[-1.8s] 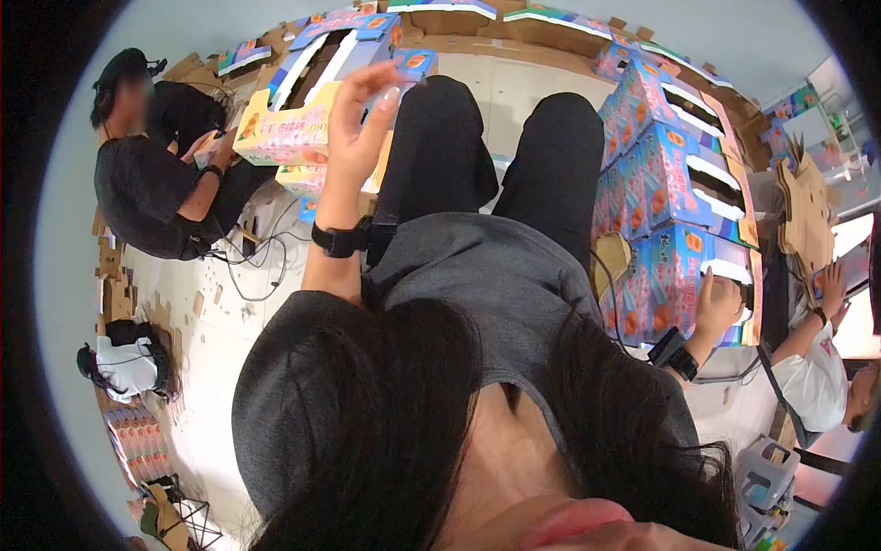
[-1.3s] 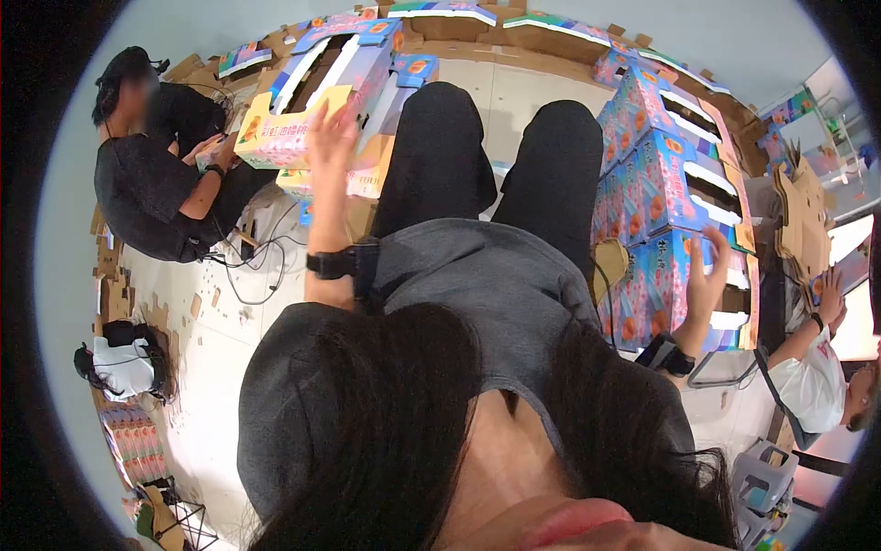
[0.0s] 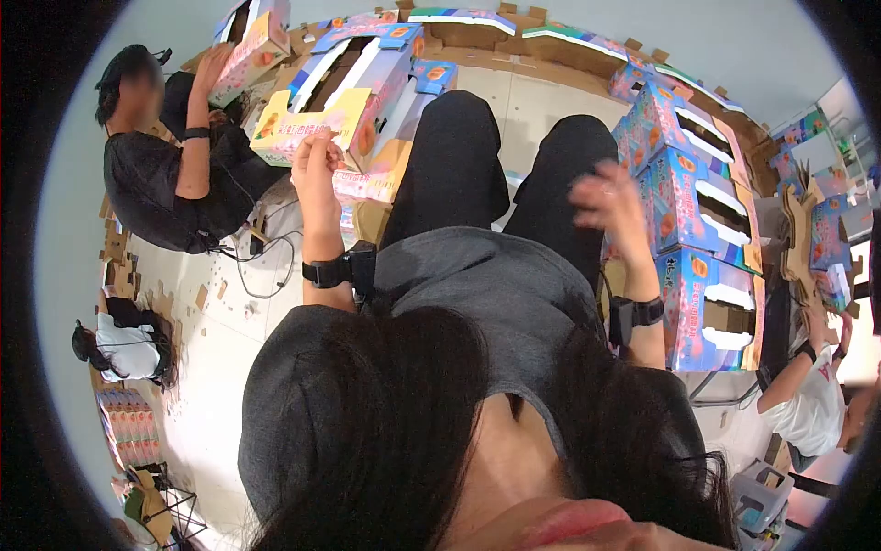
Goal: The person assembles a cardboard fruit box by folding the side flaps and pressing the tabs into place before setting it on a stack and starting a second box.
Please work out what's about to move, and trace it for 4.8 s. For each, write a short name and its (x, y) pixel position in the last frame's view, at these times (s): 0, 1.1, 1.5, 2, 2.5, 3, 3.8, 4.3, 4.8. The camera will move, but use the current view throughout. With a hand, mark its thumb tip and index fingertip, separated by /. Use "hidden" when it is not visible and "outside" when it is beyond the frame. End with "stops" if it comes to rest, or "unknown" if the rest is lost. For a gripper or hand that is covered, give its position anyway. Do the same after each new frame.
colorful cardboard peach box: (252, 44) (331, 57) (336, 56) (367, 11) (556, 36) (550, 47) (537, 48) (532, 43) (533, 59)
left hand: (323, 133)/(330, 137) (360, 36)/(322, 20) (346, 38)/(315, 55) (358, 27)/(335, 33) (506, 99)/(483, 49) (504, 107)/(489, 61) (510, 108)/(484, 58) (511, 108)/(480, 59) (506, 123)/(481, 67)
right hand: (613, 186)/(596, 179) (631, 215)/(634, 212) (630, 220)/(633, 217) (638, 222)/(642, 220) (653, 161)/(664, 140) (578, 91)/(599, 78) (581, 89)/(594, 82) (581, 90)/(594, 79) (581, 103)/(591, 79)

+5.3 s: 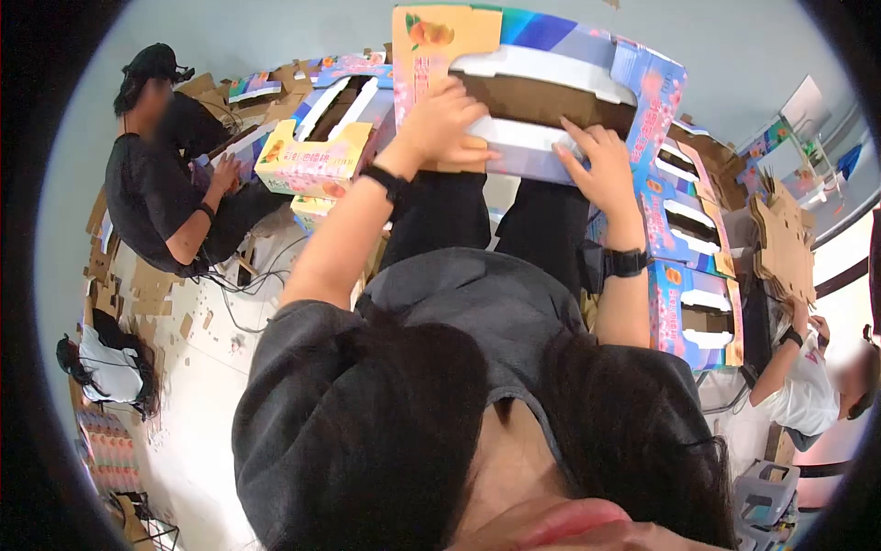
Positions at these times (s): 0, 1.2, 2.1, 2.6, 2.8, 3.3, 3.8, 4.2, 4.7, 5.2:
colorful cardboard peach box: (537, 96) (505, 164) (521, 150) (519, 155) (519, 160) (526, 164) (545, 164) (585, 170) (690, 129) (614, 139)
left hand: (494, 149)/(476, 118) (450, 236)/(470, 236) (440, 144)/(481, 119) (461, 161)/(491, 136) (459, 172)/(490, 143) (465, 181)/(500, 167) (519, 240)/(541, 171) (490, 289)/(530, 270) (482, 199)/(498, 168) (497, 230)/(480, 137)
right hand: (559, 152)/(567, 125) (597, 262)/(648, 180) (605, 256)/(659, 182) (612, 268)/(666, 181) (616, 282)/(668, 182) (641, 284)/(673, 194) (650, 271)/(691, 191) (685, 282)/(739, 208) (710, 252)/(745, 228) (657, 231)/(642, 212)

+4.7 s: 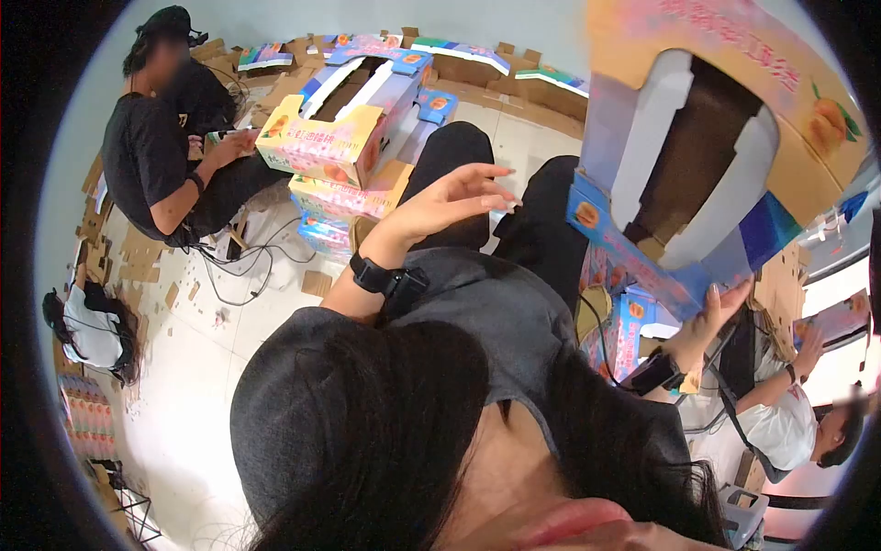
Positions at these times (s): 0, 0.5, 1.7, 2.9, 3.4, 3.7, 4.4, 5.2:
colorful cardboard peach box: (709, 158) (631, 157) (628, 161) (597, 162) (717, 230) (730, 312) (689, 325) (819, 292)
left hand: (492, 204)/(512, 172) (505, 239)/(498, 138) (509, 235)/(505, 154) (498, 192)/(497, 175) (481, 193)/(497, 189) (488, 208)/(502, 202) (487, 210)/(500, 210) (490, 214)/(501, 215)
right hand: (712, 284)/(748, 264) (660, 253)/(647, 232) (623, 278)/(624, 249) (629, 240)/(617, 235) (720, 323)/(708, 305) (713, 383)/(706, 365) (674, 385)/(667, 377) (668, 368)/(667, 385)

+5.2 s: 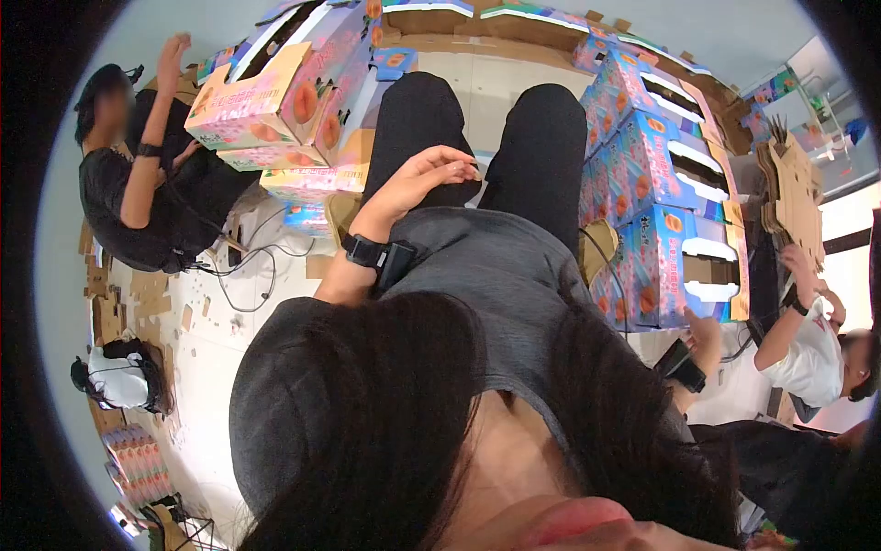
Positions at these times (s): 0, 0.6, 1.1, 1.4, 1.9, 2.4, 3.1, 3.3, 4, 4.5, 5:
colorful cardboard peach box: (282, 80) (282, 80) (292, 70) (292, 70) (290, 70) (297, 28) (497, 73) (499, 77) (501, 96) stops
left hand: (457, 163)/(472, 161) (381, 97)/(373, 68) (307, 45)/(286, 53) (313, 43)/(269, 56) (294, 46)/(262, 57) (317, 19)/(278, 31) (463, 72)/(432, 74) (456, 81)/(431, 88) (467, 159)/(457, 149) (463, 174)/(452, 158) (444, 199)/(434, 199)
right hand: (688, 301)/(690, 319) (492, 204)/(530, 216) (508, 202)/(538, 215) (508, 204)/(534, 215) (510, 201)/(539, 215) (512, 207)/(541, 215) (606, 147)/(620, 166) (566, 108)/(576, 98) (620, 154)/(635, 133) (650, 135)/(672, 111) (650, 137)/(677, 115)

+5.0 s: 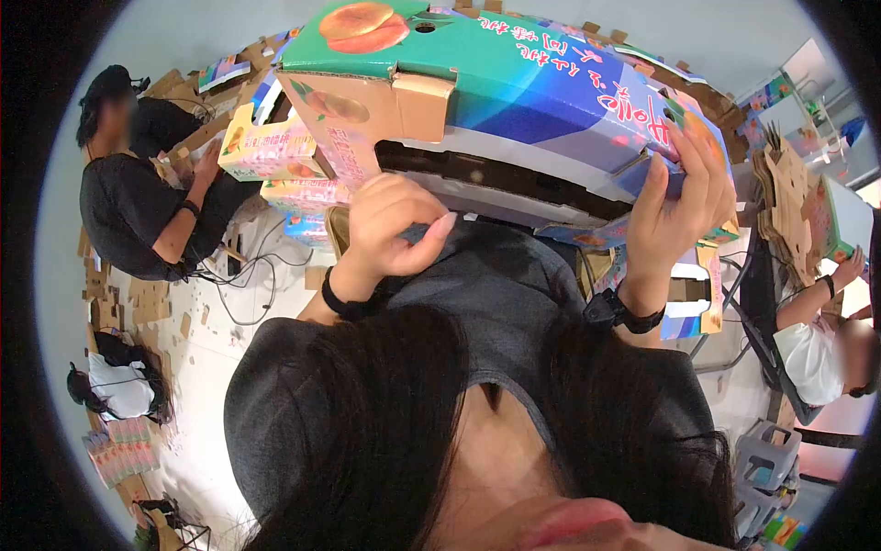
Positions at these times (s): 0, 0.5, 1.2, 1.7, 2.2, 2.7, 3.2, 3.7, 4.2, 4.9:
colorful cardboard peach box: (507, 117) (488, 123) (501, 113) (508, 115) (508, 112) (483, 110) (542, 50) (600, 67) (607, 70) (581, 72)
left hand: (445, 216)/(436, 216) (411, 181)/(475, 160) (439, 124)/(446, 87) (431, 122)/(446, 83) (407, 105)/(442, 73) (429, 275)/(500, 263) (390, 195)/(450, 198) (461, 245)/(430, 132) (507, 215)/(455, 119) (478, 157)/(448, 126)
right hand: (646, 154)/(673, 131) (653, 186)/(676, 148) (657, 192)/(684, 164) (646, 192)/(684, 165) (605, 195)/(678, 122) (641, 188)/(699, 115) (687, 145)/(751, 97) (603, 127)/(652, 136) (596, 129)/(648, 144) (546, 160)/(576, 131)

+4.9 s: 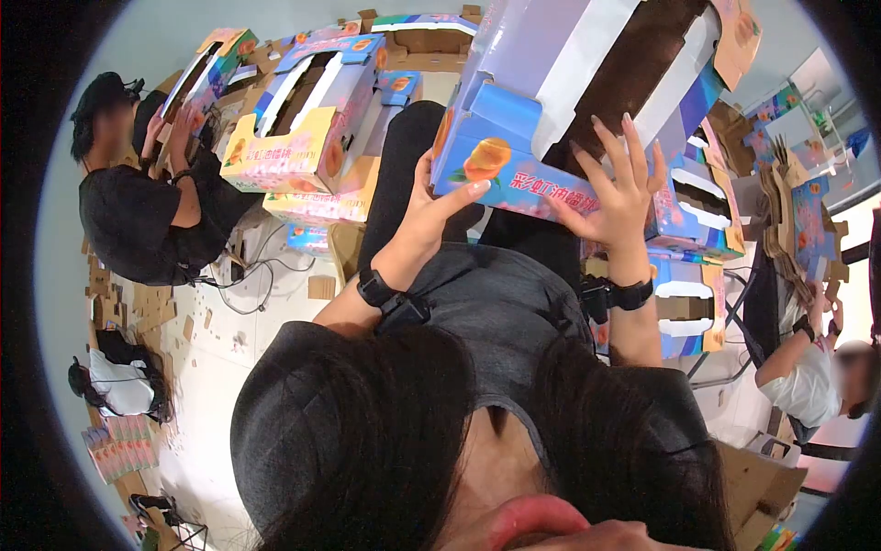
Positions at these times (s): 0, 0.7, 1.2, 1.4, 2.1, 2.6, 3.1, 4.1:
colorful cardboard peach box: (592, 103) (655, 124) (759, 278) (743, 310) (698, 301) (697, 310) stops
left hand: (481, 185)/(452, 147) (388, 145)/(429, 137) (320, 143)/(353, 142) (333, 144)/(358, 145) (329, 153)/(341, 153) (323, 157)/(341, 150) (346, 165)/(366, 161) (319, 154)/(284, 127)
right hand: (552, 189)/(584, 158) (604, 190)/(634, 205) (741, 287)/(734, 305) (726, 317)/(718, 333) (678, 301)/(678, 317) (695, 303)/(713, 273) (559, 223)/(561, 199) (503, 175)/(505, 150)

